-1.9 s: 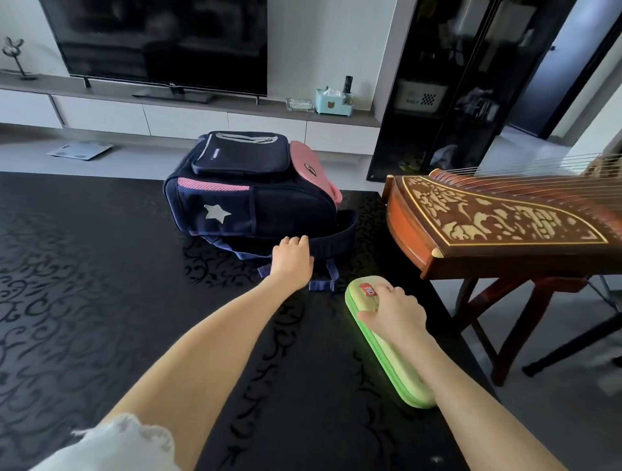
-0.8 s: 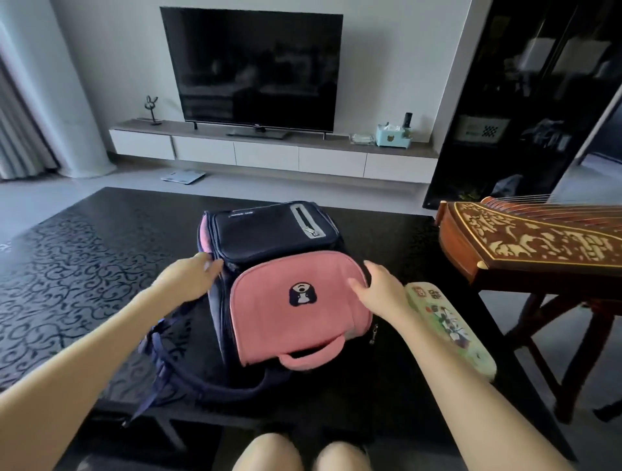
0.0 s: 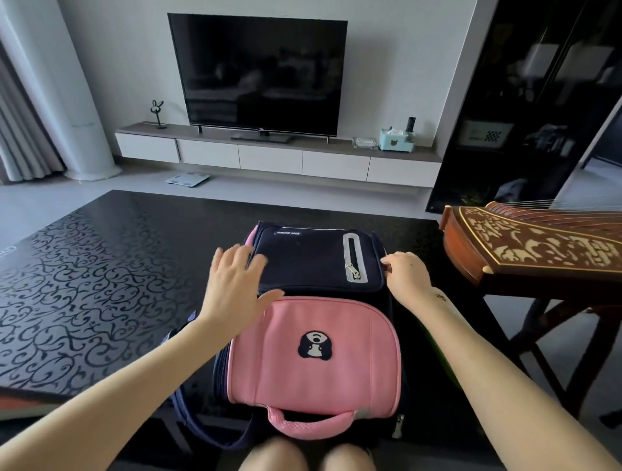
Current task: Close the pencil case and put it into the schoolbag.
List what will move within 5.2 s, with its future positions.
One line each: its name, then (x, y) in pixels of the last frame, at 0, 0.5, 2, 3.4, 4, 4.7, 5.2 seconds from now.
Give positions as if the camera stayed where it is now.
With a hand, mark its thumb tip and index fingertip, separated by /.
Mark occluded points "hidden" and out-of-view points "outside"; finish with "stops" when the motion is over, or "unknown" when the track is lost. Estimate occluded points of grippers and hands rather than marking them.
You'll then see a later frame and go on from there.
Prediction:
green pencil case: (445, 340) (445, 340) (445, 340) (377, 327) (334, 292) (357, 284) hidden
left hand: (279, 292)/(259, 265) (305, 289)/(310, 274) (210, 303)/(220, 303) (287, 225)/(274, 243) (306, 267)/(304, 258) (350, 268)/(340, 276) (351, 269)/(357, 269)
right hand: (391, 268)/(380, 261) (389, 269)/(386, 273) (340, 325)/(344, 303) (409, 382)/(411, 314) (361, 308)/(366, 282) (362, 286)/(378, 290) (361, 282)/(373, 283)

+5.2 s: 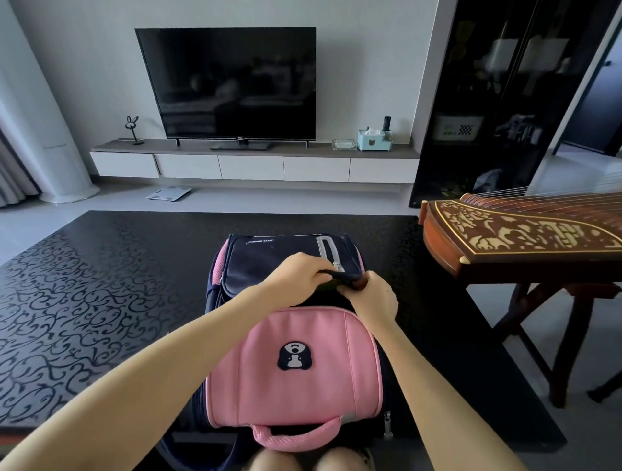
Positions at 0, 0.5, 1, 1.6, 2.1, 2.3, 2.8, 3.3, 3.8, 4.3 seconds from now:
navy and pink schoolbag: (292, 320) (288, 323) (288, 320) (285, 325) (279, 330) (279, 329) (282, 327) (289, 328) stops
left hand: (329, 272)/(336, 271) (238, 306)/(222, 272) (230, 288)/(227, 272) (200, 294)/(202, 299) (229, 302)/(217, 315) (203, 285)/(206, 303) (210, 314)/(222, 309) (207, 311)/(231, 294) (213, 313)/(225, 298) (193, 316)/(222, 305)
right hand: (341, 283)/(353, 283) (270, 300)/(267, 269) (265, 286)/(258, 272) (264, 297)/(260, 278) (237, 310)/(240, 315) (231, 317)/(229, 320) (227, 316)/(230, 322) (250, 305)/(266, 316) (237, 338)/(235, 336) (368, 296)/(376, 308)

